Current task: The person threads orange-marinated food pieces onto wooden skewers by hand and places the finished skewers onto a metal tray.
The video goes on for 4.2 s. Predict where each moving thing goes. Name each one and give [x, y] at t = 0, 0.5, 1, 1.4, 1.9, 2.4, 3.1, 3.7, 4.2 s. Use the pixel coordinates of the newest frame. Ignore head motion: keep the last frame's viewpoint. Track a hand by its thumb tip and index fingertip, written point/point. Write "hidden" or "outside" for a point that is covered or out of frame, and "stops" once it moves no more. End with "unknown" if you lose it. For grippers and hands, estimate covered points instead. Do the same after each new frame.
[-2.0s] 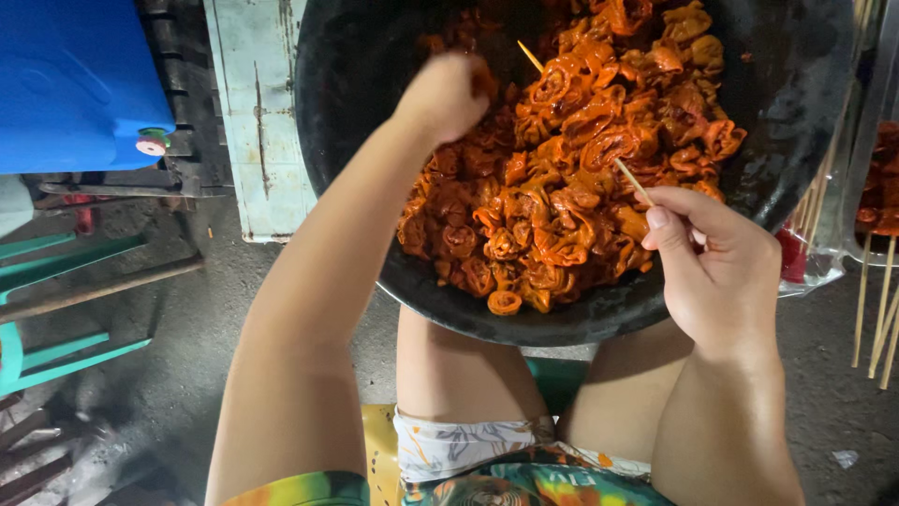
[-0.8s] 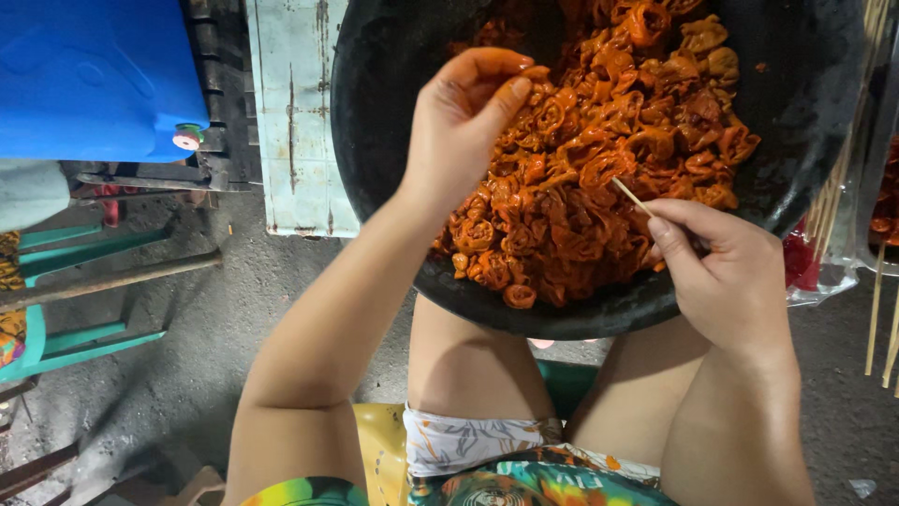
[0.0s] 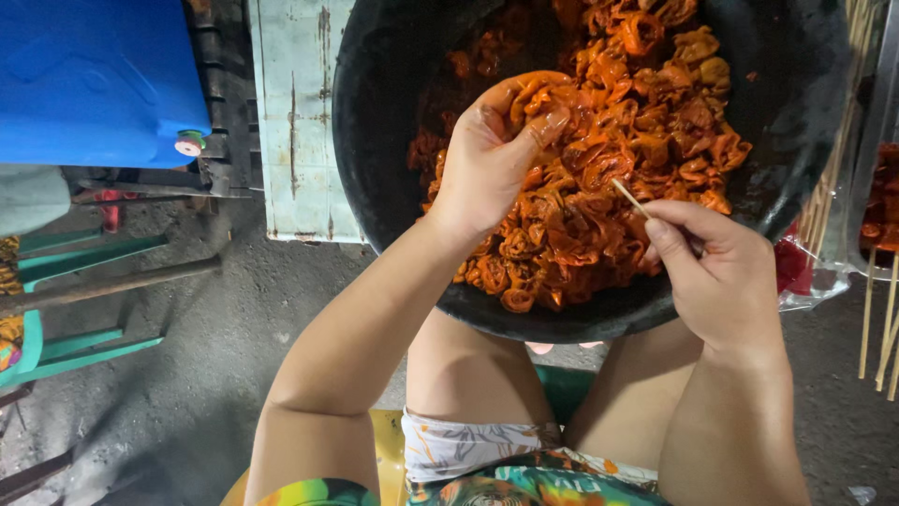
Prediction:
wooden skewer: [590, 155] [584, 143] [591, 138] [617, 192] outside outside hidden hidden hidden
wooden skewer: hidden hidden hidden hidden hidden hidden hidden [891, 181] [618, 377]
orange marinated food piece: [537, 98] [535, 89] [556, 69] [586, 127] outside hidden hidden hidden hidden
left hand: [556, 112]/[565, 88] [586, 145]/[587, 113] [496, 222]/[490, 182] [485, 239]/[471, 206] [474, 232]/[465, 206] [478, 235]/[468, 210] [486, 232]/[473, 203] [485, 190]/[480, 163] [513, 35]/[516, 2]
right hand: [652, 225]/[645, 208] [643, 220]/[641, 205] [635, 224]/[619, 223] [666, 283]/[665, 275] outside outside [858, 13]/[857, 9] [793, 132]/[773, 135] [647, 452]/[634, 467]

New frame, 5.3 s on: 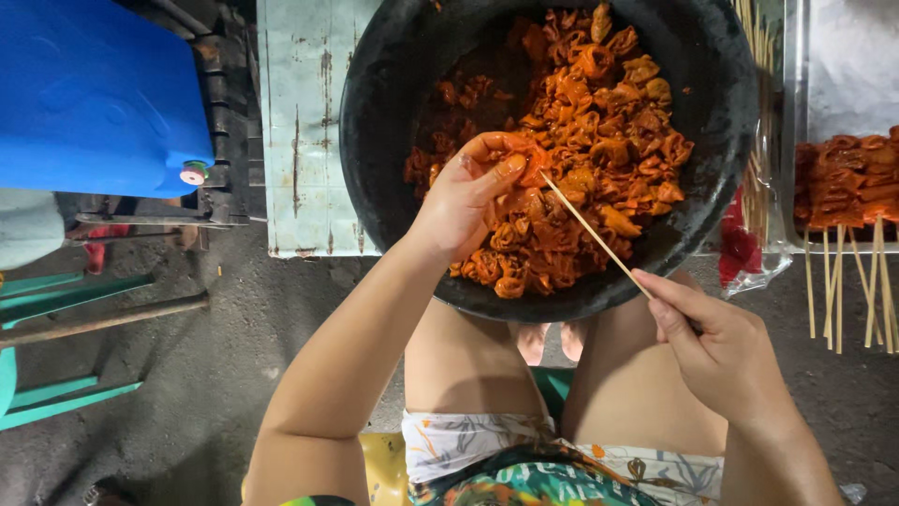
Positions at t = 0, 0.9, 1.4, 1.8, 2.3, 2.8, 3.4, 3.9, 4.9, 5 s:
wooden skewer: [601, 242] [591, 246] [598, 99] [698, 83] [661, 97] [626, 102] [621, 106] [623, 109] [558, 155] [558, 155]
large orange food ring: [528, 164] [536, 179] [602, 104] [698, 77] [663, 104] [632, 118] [628, 122] [628, 123] [563, 162] [563, 162]
left hand: [514, 160]/[521, 146] [527, 176]/[534, 172] [514, 127]/[517, 111] [584, 84]/[575, 91] [507, 130]/[517, 114] [451, 133]/[464, 127] [467, 106]/[477, 86] [468, 55]/[474, 53] [477, 86]/[468, 49] [479, 86]/[470, 57]
right hand: [656, 305]/[646, 271] [634, 295]/[621, 264] [634, 189]/[629, 151] [708, 164]/[715, 131] [681, 182]/[685, 153] [651, 193]/[656, 161] [651, 197]/[651, 166] [653, 196]/[655, 165] [611, 214]/[605, 185] [612, 214]/[604, 185]

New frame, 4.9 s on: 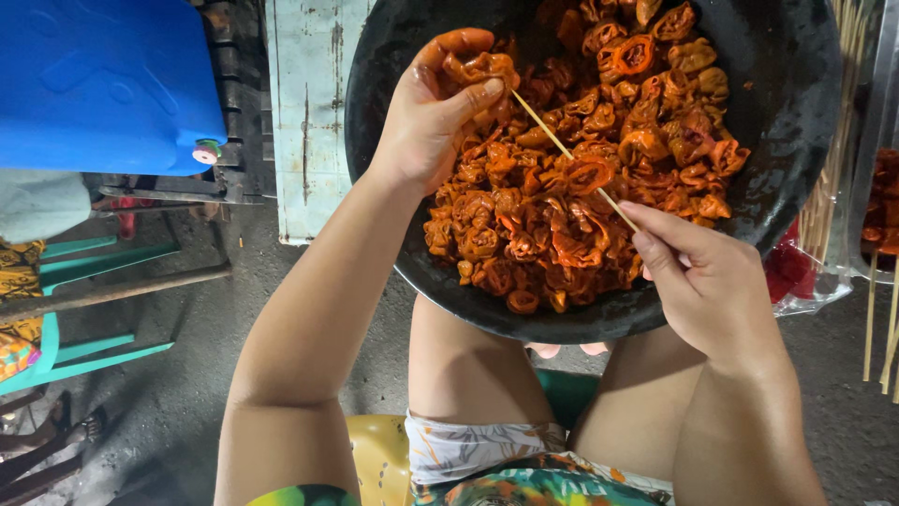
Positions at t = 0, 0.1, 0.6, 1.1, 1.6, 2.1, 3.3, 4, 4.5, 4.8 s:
wooden skewer: [580, 166] [580, 166] [583, 171] [581, 169] [585, 151] [577, 163] [573, 177] [572, 170] [566, 154] [585, 149]
large orange food ring: [586, 174] [586, 174] [585, 174] [589, 173] [596, 165] [585, 173] [579, 184] [579, 175] [577, 163] [599, 161]
orange marinated food piece: [485, 69] [488, 70] [513, 88] [521, 90] [545, 105] [534, 115] [528, 127] [552, 142] [551, 127] [567, 131]
left hand: [492, 86]/[484, 43] [494, 86]/[485, 51] [507, 97]/[506, 70] [503, 90]/[508, 74] [509, 124]/[502, 58] [481, 101]/[467, 62] [488, 97]/[501, 78] [537, 137]/[526, 82] [549, 160]/[555, 99] [505, 178]/[498, 148]
right hand: [636, 237]/[632, 203] [638, 237]/[631, 203] [636, 235]/[632, 203] [635, 236]/[629, 204] [643, 230]/[640, 200] [635, 238]/[632, 206] [630, 240]/[624, 208] [628, 236]/[622, 208] [629, 218]/[631, 202] [645, 218]/[646, 204]

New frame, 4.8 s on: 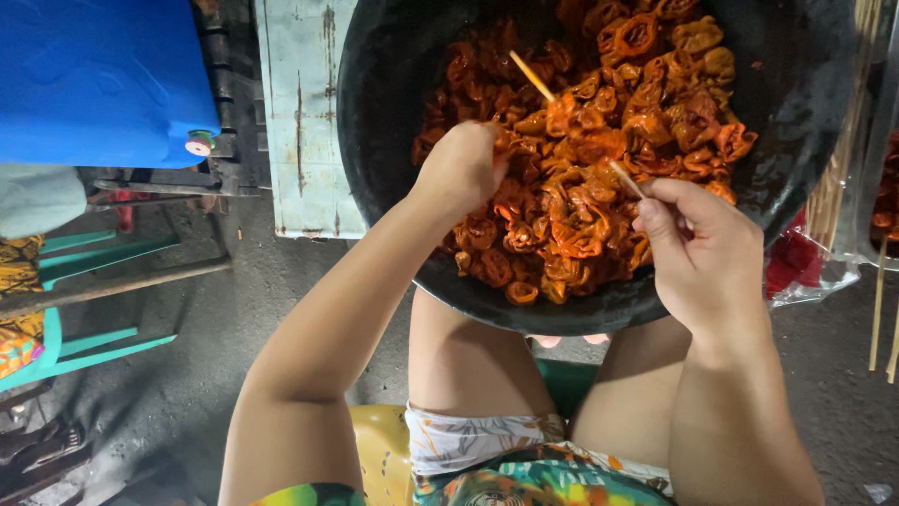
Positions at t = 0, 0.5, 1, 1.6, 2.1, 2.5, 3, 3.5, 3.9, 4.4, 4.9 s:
wooden skewer: [586, 134] [589, 142] [573, 166] [567, 170] [568, 171] [587, 151] [578, 163] [577, 166] [576, 161] stops
large orange food ring: [600, 146] [602, 155] [584, 175] [573, 176] [579, 180] [604, 174] [596, 175] [588, 175] stops
orange marinated food piece: [567, 115] [571, 126] [551, 149] hidden hidden hidden hidden hidden hidden hidden hidden
orange marinated food piece: hidden [505, 136] [496, 91] [521, 123] [530, 144] [553, 120] [544, 139] [543, 138] hidden hidden hidden
orange marinated food piece: hidden hidden hidden hidden hidden hidden [485, 104] [507, 102] [527, 115] [510, 102] [522, 106]
left hand: [504, 165]/[497, 134] [506, 153]/[500, 138] [464, 101]/[475, 91] [500, 140]/[513, 106] [517, 165]/[556, 117] [524, 138]/[527, 123] [469, 102]/[478, 79] [503, 117]/[502, 97] [536, 134]/[536, 95] [529, 120]/[537, 101] [562, 145]/[566, 118]
right hand: [646, 204]/[647, 190] [648, 202]/[651, 188] [639, 216]/[637, 202] [626, 219]/[620, 210] [634, 225]/[627, 216] [646, 223]/[634, 212] [647, 218]/[643, 204] [638, 216]/[636, 203] [637, 215]/[633, 206] [634, 220]/[623, 212] [632, 222]/[626, 211]

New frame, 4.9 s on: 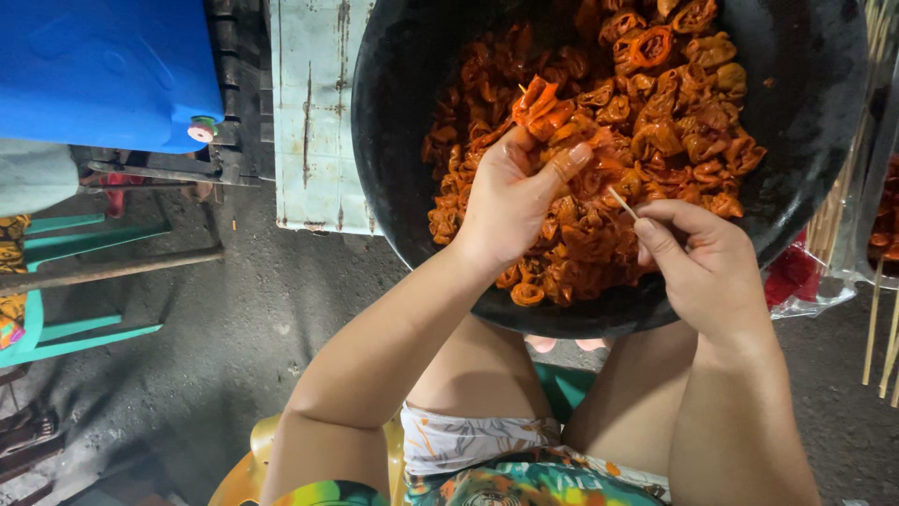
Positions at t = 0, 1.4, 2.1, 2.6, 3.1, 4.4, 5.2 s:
wooden skewer: [586, 159] [609, 125] [808, 218] outside hidden hidden hidden
wooden skewer: hidden hidden hidden hidden hidden outside [811, 336]
large orange food ring: [597, 173] [620, 148] [805, 233] hidden hidden hidden hidden
orange marinated food piece: [541, 107] [582, 41] [816, 110] hidden hidden hidden hidden
left hand: [579, 147]/[584, 120] [572, 187]/[542, 95] [475, 221]/[467, 193] [478, 214]/[471, 191] [478, 212]/[471, 193] [485, 213]/[478, 189] [481, 216]/[476, 197]
right hand: [641, 227]/[635, 216] [645, 210]/[629, 219] [804, 314]/[790, 306] outside outside outside [750, 358]/[740, 338]

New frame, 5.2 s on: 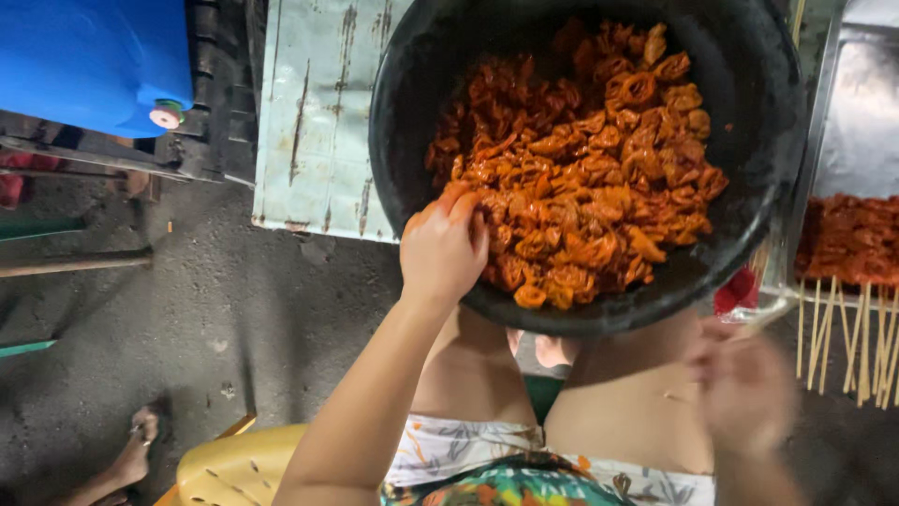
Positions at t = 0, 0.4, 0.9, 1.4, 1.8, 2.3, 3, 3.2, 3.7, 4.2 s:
wooden skewer: [744, 335] [745, 163] [686, 124] [595, 155] [589, 163] [592, 164] [591, 153] [589, 169] [583, 170] [581, 174]
orange marinated food piece: hidden hidden [497, 107] [520, 111] [518, 109] [527, 109] [521, 110] [500, 109] [505, 113] [507, 117]
left hand: [479, 215]/[475, 197] [478, 155]/[477, 152] [507, 112]/[491, 94] [520, 107]/[522, 94] [519, 117]/[516, 101] [522, 121]/[522, 103] [498, 124]/[504, 127] [471, 107]/[475, 97] [482, 114]/[481, 107] [491, 117]/[492, 111]
right hand: [697, 354]/[688, 337] [704, 282]/[709, 240] [682, 199]/[681, 172] [648, 215]/[636, 185] [651, 216]/[640, 186] [649, 217]/[638, 187] [643, 212]/[633, 183] [639, 213]/[631, 187] [634, 215]/[627, 188] [632, 217]/[624, 190]

